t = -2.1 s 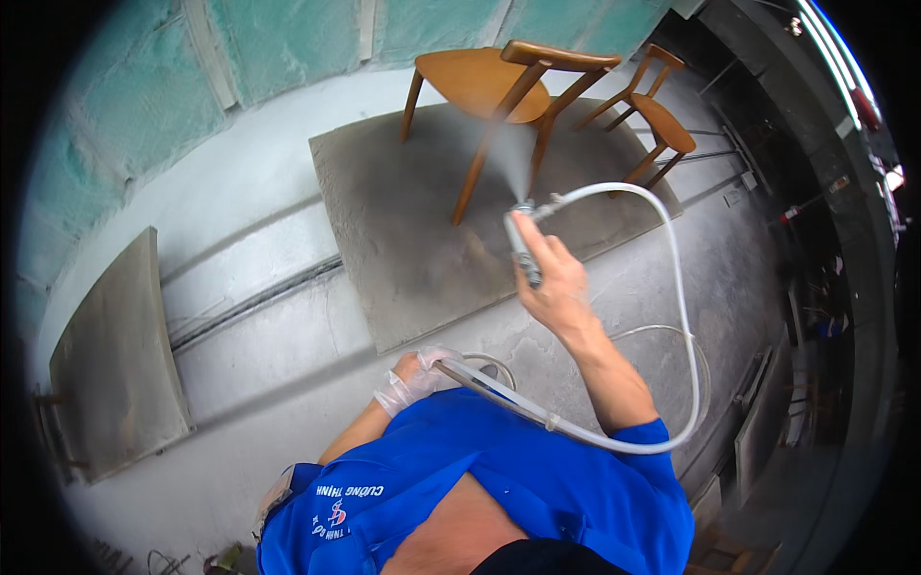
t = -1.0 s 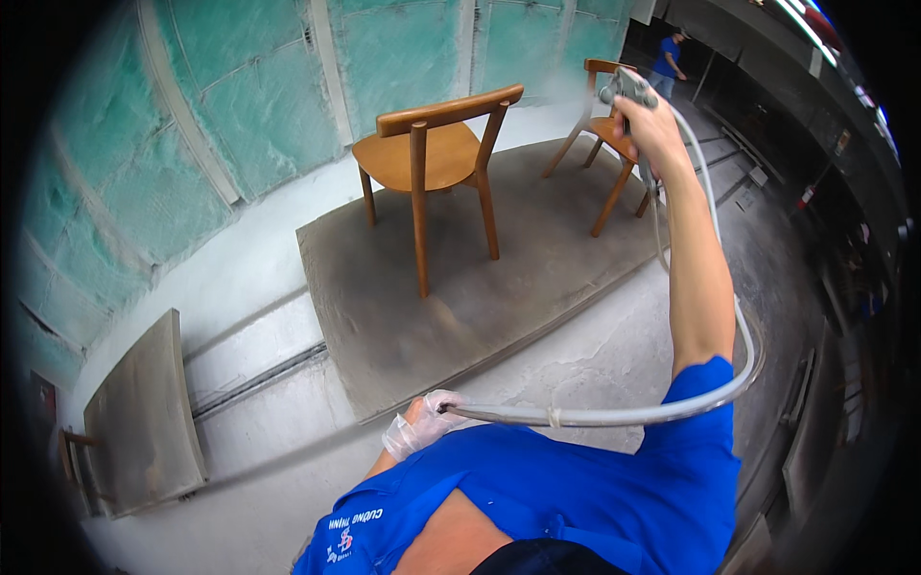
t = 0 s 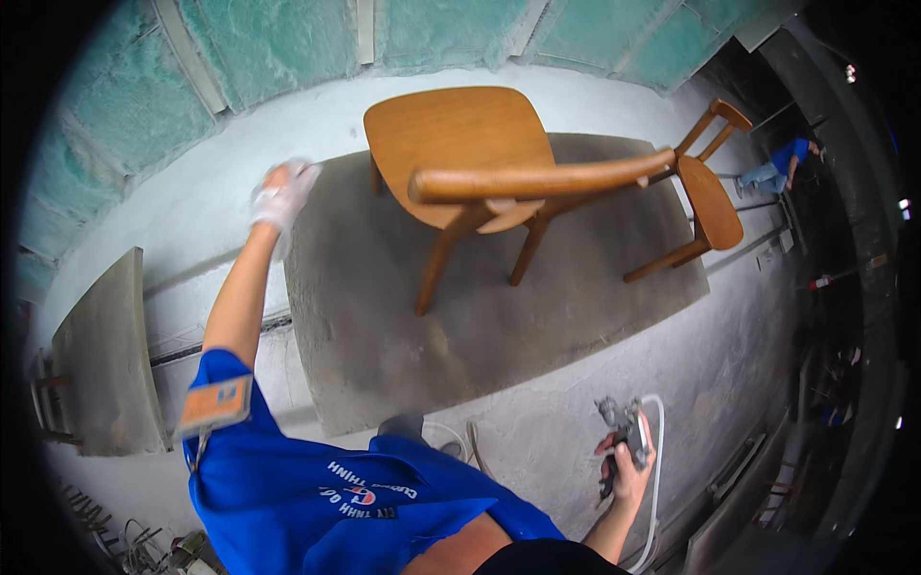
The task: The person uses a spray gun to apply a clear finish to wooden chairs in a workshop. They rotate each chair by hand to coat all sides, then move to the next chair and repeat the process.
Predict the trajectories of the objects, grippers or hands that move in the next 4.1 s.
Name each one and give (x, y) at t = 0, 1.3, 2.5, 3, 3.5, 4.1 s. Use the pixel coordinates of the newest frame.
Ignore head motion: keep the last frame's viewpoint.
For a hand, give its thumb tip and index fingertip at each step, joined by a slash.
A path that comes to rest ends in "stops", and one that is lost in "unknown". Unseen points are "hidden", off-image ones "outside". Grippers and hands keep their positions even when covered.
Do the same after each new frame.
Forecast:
metal spray gun: (625, 428) (663, 346) (629, 265) (632, 278) (645, 309) (503, 250)
translucent spray hose: (651, 532) (725, 446) (646, 369) (646, 376) (658, 403) (514, 384)
wooden chair: (460, 158) (303, 300) (489, 213) (457, 207) (477, 203) (502, 130)
left hand: (316, 168)/(309, 172) (245, 373)/(236, 388) (434, 315)/(410, 307) (385, 298)/(384, 283) (397, 287)/(410, 276) (411, 145)/(429, 127)
right hand: (618, 444)/(633, 409) (661, 360)/(658, 329) (630, 261)/(621, 252) (636, 275)/(625, 266) (649, 310)/(639, 294) (493, 253)/(510, 236)

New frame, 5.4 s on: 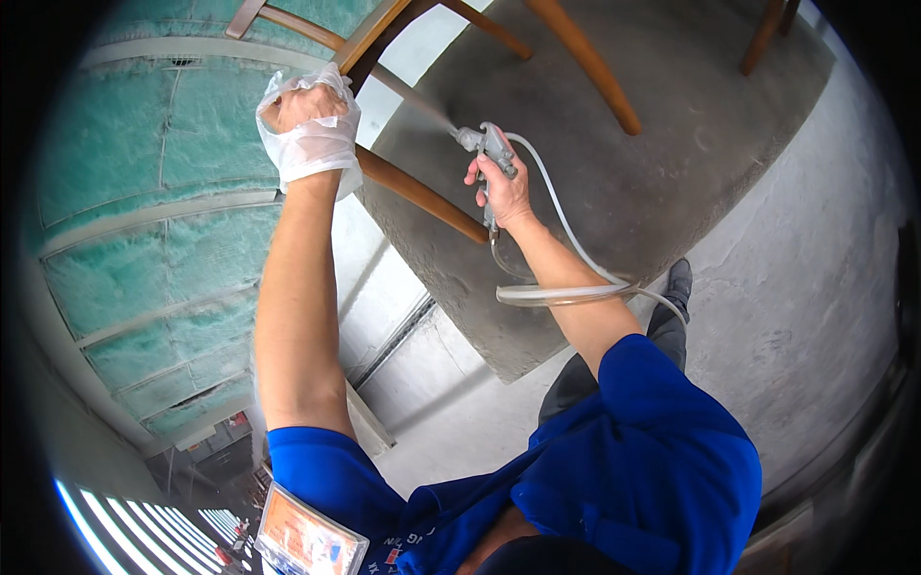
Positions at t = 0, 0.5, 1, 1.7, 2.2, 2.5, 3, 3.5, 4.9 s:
metal spray gun: (491, 152) (702, 264) (845, 145) (729, 31) (784, 127) (788, 234) (715, 340) (683, 380) (524, 383)
translucent spray hose: (573, 293) (713, 426) (859, 351) (834, 189) (834, 287) (781, 394) (623, 482) (621, 502) (461, 466)
wooden chair: (389, 29) (447, 58) (494, 79) stops
left hand: (340, 84)/(329, 90) (439, 156)/(425, 155) (759, 269)/(781, 251) (790, 328)/(780, 319) (732, 366)/(738, 340) (668, 396)/(686, 381) (512, 451)/(525, 444) (504, 486)/(521, 478) (392, 438)/(396, 431)
right hand: (479, 158)/(488, 129) (710, 267)/(700, 237) (871, 153)/(834, 125) (736, 18)/(705, 12) (789, 111)/(768, 110) (803, 222)/(785, 215) (720, 343)/(703, 328) (682, 396)/(691, 350) (524, 384)/(519, 374)

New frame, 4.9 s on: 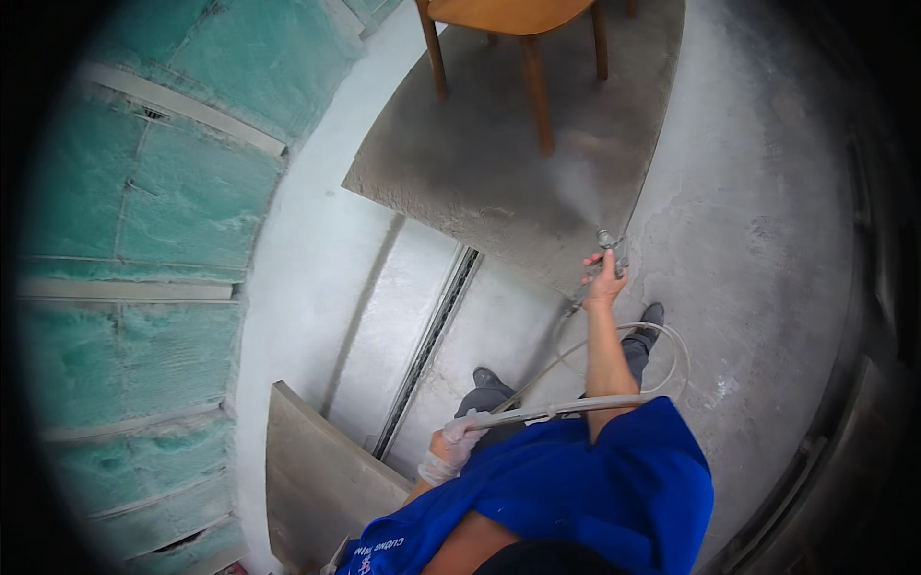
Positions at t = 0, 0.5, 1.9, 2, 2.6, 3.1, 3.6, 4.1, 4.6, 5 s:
metal spray gun: (612, 252) (545, 230) (522, 138) (522, 131) (570, 12) outside outside outside hidden hidden
translucent spray hose: (597, 402) (511, 412) (542, 339) (570, 299) (668, 260) (766, 127) (760, 37) (762, 16) hidden hidden
left hand: (481, 431)/(482, 419) (427, 435)/(430, 422) (455, 435)/(454, 421) (488, 413)/(485, 404) (527, 351)/(533, 326) (681, 204)/(680, 180) (733, 131)/(723, 122) (718, 111)/(710, 104) (708, 107)/(703, 105) (671, 132)/(671, 129)
right hand: (613, 248)/(601, 249) (528, 237)/(555, 217) (526, 147)/(512, 146) (521, 123)/(519, 121) outside outside outside outside unknown

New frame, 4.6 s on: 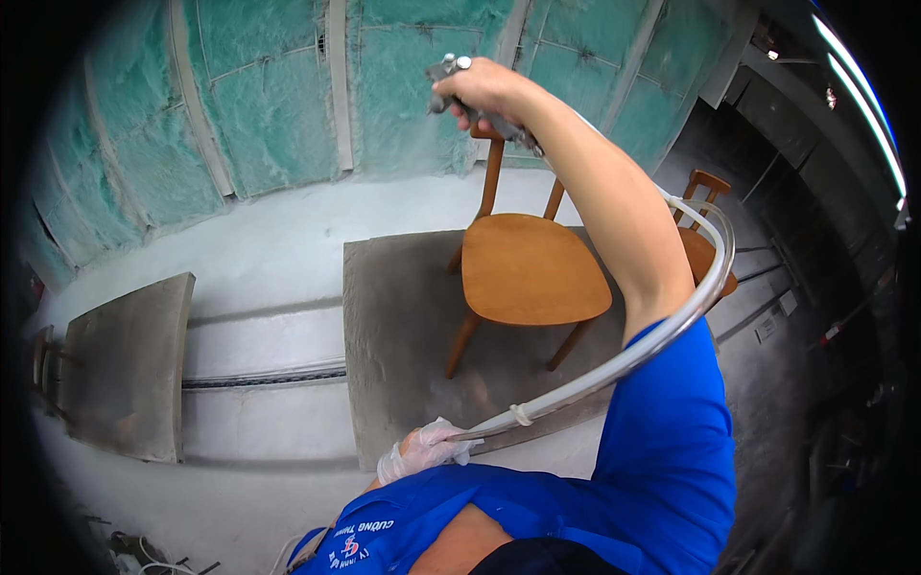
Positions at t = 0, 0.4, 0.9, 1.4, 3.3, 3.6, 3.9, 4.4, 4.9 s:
metal spray gun: (463, 86) (630, 74) (627, 134) (605, 198) (651, 304) (673, 313) (589, 349) (644, 298) (443, 208)
translucent spray hose: (640, 349) (635, 346) (622, 453) (618, 438) (597, 547) (600, 546) (570, 559) (585, 499) (432, 352)
left hand: (463, 446)/(470, 442) (405, 431)/(415, 431) (410, 440)/(419, 434) (403, 448)/(413, 441) (392, 473)/(408, 460) (395, 468)/(409, 457) (391, 469)/(409, 455) (394, 465)/(405, 447) (371, 400)/(370, 380)
right hand: (445, 89)/(452, 102) (610, 56)/(610, 67) (614, 123)/(614, 131) (590, 185)/(592, 192) (634, 298)/(642, 286) (658, 311)/(666, 293) (574, 351)/(585, 318) (637, 301)/(636, 298) (435, 207)/(431, 203)

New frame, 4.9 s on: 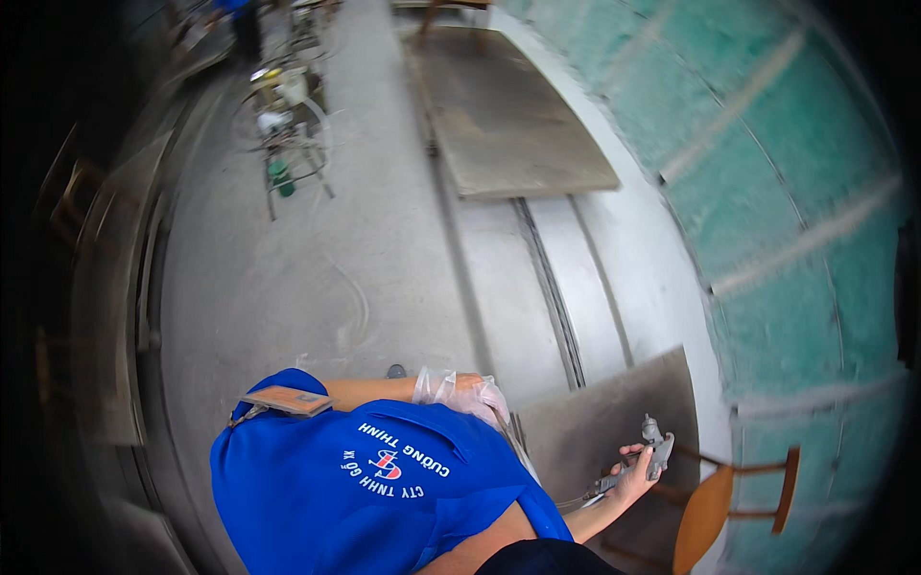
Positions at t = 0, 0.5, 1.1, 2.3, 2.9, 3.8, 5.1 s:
metal spray gun: (652, 451) (605, 287) (581, 205) (548, 48) (521, 18) outside outside
translucent spray hose: (530, 467) (545, 406) (527, 299) (485, 100) (489, 33) outside outside
wooden chair: (453, 9) (453, 9) (453, 9) (453, 9) (453, 9) (453, 9) (490, 21)
left hand: (488, 430)/(504, 426) (480, 394)/(490, 375) (482, 297)/(487, 286) (442, 102)/(450, 100) (427, 67)/(428, 76) (364, 47)/(366, 44) (434, 24)/(438, 26)
right hand: (651, 447)/(658, 437) (593, 300)/(601, 261) (570, 215)/(574, 185) (560, 49)/(546, 43) (532, 15)/(530, 12) outside outside

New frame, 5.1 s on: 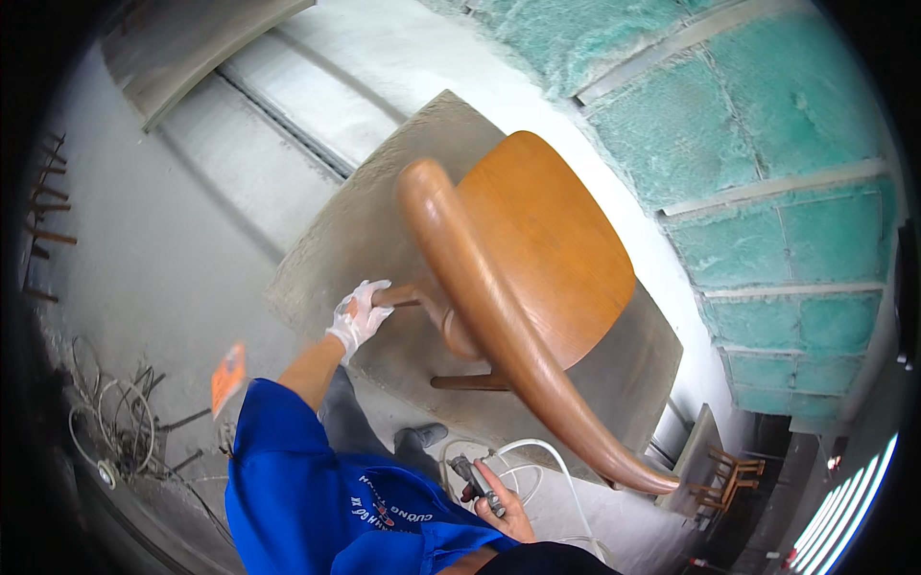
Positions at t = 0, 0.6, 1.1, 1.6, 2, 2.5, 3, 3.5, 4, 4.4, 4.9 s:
metal spray gun: (476, 484) (508, 435) (535, 326) (572, 251) (570, 281) (582, 295) (639, 343) (641, 343) (646, 345) (577, 361) (527, 278)
translucent spray hose: (564, 467) (572, 462) (474, 438) (512, 374) (498, 409) (519, 447) (543, 481) (552, 425) (555, 423) (502, 438) (457, 381)
wooden chair: (532, 259) (657, 214) (656, 192) (637, 183) (644, 188) (651, 186) (664, 191) (665, 210) (661, 207) stops
left hand: (388, 307)/(384, 285) (508, 267)/(485, 225) (538, 190)/(532, 160) (549, 166)/(542, 148) (547, 171)/(546, 146) (540, 169)/(534, 148) (518, 177)/(517, 144) (512, 196)/(513, 154) (511, 194)/(511, 151) (515, 204)/(511, 158) (512, 215)/(504, 164)
right hand: (476, 502)/(477, 466) (496, 446)/(514, 414) (529, 323)/(552, 319) (565, 246)/(591, 240) (559, 277)/(586, 273) (569, 292)/(605, 287) (629, 339)/(657, 333) (645, 342)/(649, 331) (651, 343)/(647, 334) (581, 355)/(579, 351) (530, 274)/(530, 267)

